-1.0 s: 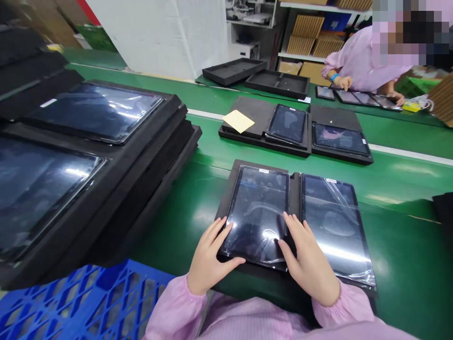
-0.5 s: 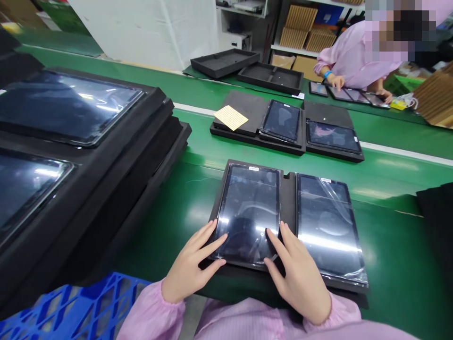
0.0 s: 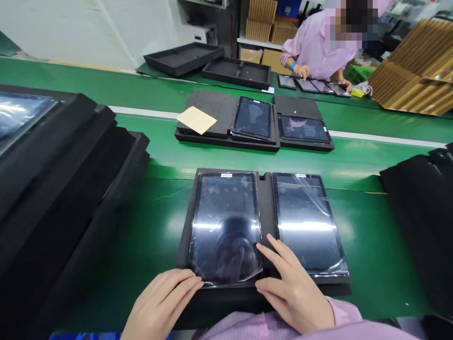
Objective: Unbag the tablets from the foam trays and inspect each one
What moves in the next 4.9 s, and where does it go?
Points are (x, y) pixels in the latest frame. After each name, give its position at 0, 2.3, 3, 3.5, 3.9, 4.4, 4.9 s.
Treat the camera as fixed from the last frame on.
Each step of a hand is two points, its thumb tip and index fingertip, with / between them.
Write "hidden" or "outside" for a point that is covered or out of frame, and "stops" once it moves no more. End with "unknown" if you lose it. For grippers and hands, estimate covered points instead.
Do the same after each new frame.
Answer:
clear plastic screen film: (226, 228) (163, 299) (225, 224) (226, 221) (224, 226) stops
clear plastic screen film: (307, 224) (307, 224) (307, 224) (307, 224) (307, 224) (307, 224) (297, 208)
left hand: (188, 285)/(199, 281) (194, 274)/(178, 244) (207, 274)/(228, 254) (252, 219)/(254, 203) (221, 184)/(206, 169) (293, 265)/(290, 258) (276, 252)/(273, 254)
right hand: (265, 276)/(259, 288) (196, 325)/(195, 311) (269, 277)/(250, 275) (276, 302)/(259, 301) (340, 242)/(334, 230) (335, 246)/(331, 226) (361, 246)/(354, 236)

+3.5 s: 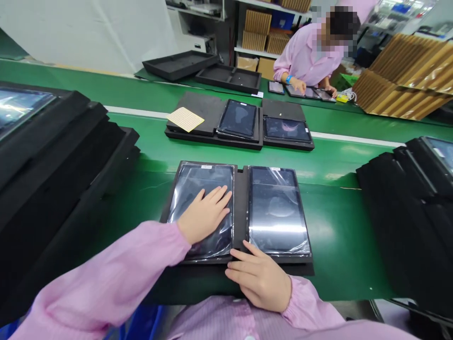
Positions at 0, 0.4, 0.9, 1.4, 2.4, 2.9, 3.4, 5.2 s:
black-screen tablet: (202, 208) (202, 208) (202, 208) (202, 208) (202, 208) (202, 208) (202, 208) (193, 228)
black-screen tablet: (277, 212) (277, 212) (277, 212) (277, 212) (277, 212) (277, 212) (277, 212) (195, 215)
clear plastic screen film: (277, 212) (277, 212) (277, 212) (270, 198) (243, 226) (224, 245) (274, 213) (196, 214)
left hand: (226, 207)/(232, 194) (200, 175)/(188, 163) (258, 247)/(260, 242) (244, 235)/(243, 238) (247, 237)/(246, 206) (253, 237)/(245, 206) (251, 233)/(248, 208) (175, 209)/(169, 208)
right hand: (239, 277)/(223, 276) (304, 227)/(298, 216) (303, 233)/(300, 215) (324, 232)/(318, 223) unknown

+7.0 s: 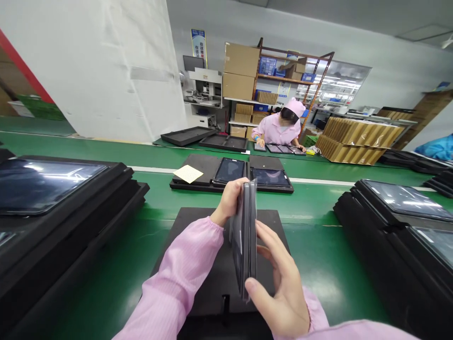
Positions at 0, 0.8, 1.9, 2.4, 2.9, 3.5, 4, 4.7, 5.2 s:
black-screen tablet: (252, 238) (258, 231) (257, 231) (257, 231) (258, 232) (258, 230) (258, 231) (256, 231) (254, 232)
black-screen tablet: (242, 240) (246, 231) stops
right hand: (248, 274)/(254, 225) (260, 256)/(262, 222) (248, 275)/(259, 218) (250, 277)/(259, 220) (252, 279)/(260, 221) (258, 279)/(259, 220) (250, 281)/(258, 219) (253, 276)/(260, 222) (244, 282)/(254, 222)

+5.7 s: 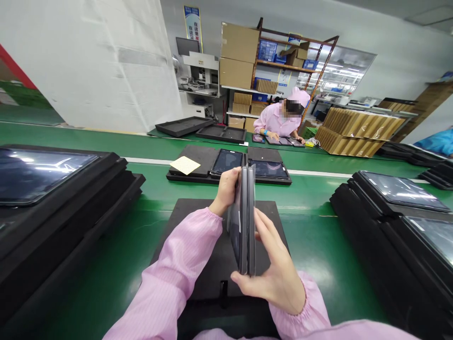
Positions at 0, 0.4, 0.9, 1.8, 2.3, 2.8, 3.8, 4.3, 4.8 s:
black-screen tablet: (251, 222) (251, 226) (252, 227) (241, 217) (235, 213) (237, 214) (245, 229) (260, 246) (271, 256)
black-screen tablet: (240, 222) (239, 226) (241, 227) (235, 218) (229, 214) (230, 215) (237, 229) (250, 245) (261, 253)
left hand: (237, 166)/(244, 183) (237, 168)/(243, 185) (236, 172)/(242, 190) (220, 158)/(232, 173) (214, 148)/(228, 163) (216, 151)/(231, 162) (230, 164)/(245, 170) (260, 207)/(272, 174) (283, 237)/(286, 193)
right hand: (236, 268)/(249, 209) (233, 277)/(249, 212) (247, 260)/(251, 217) (241, 254)/(238, 210) (240, 249)/(230, 223) (248, 245)/(233, 224) (244, 241)/(242, 218) (265, 221)/(260, 193) (275, 222)/(263, 206)

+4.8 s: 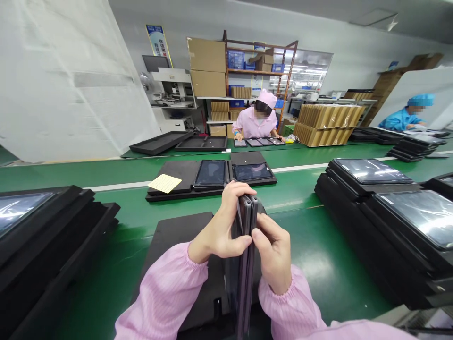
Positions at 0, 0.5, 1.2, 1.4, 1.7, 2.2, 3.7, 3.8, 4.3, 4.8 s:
black-screen tablet: (248, 264) (257, 276) (259, 256) (244, 228) (216, 242) (211, 234) (232, 230) (236, 230) (209, 237) (206, 236)
black-screen tablet: (238, 264) (246, 275) (247, 257) (234, 234) (203, 247) (200, 240) (226, 236) (228, 235) (203, 239) (200, 239)
left hand: (256, 242)/(256, 197) (265, 244)/(263, 209) unknown
right hand: (251, 227)/(238, 213) (260, 233)/(257, 237) (254, 231)/(258, 216) (238, 250)/(242, 228) (208, 280)/(206, 225) (209, 285)/(209, 226) (232, 253)/(222, 233) (233, 246)/(225, 238) (220, 288)/(206, 243) (215, 304)/(207, 243)

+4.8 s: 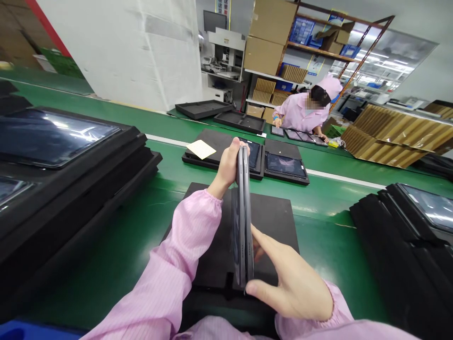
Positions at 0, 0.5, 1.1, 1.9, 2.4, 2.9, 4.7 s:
black-screen tablet: (247, 217) (246, 213) (248, 210) (269, 255) (280, 267) (227, 275) (232, 230)
black-screen tablet: (240, 217) (240, 213) (241, 210) (260, 252) (270, 263) hidden hidden
crinkled clear plastic wrap: hidden hidden hidden hidden hidden (227, 275) (185, 258)
left hand: (232, 132)/(246, 159) (233, 130)/(244, 159) (236, 131)/(244, 157) (284, 169)/(294, 183) (268, 185)/(289, 177) (208, 231)/(220, 226) (219, 261)/(214, 237)
right hand: (242, 285)/(241, 222) (254, 261)/(239, 223) (257, 252)/(242, 218) (267, 244)/(272, 199) (262, 255)/(256, 225) (265, 267)/(248, 276) (247, 264)/(241, 266)

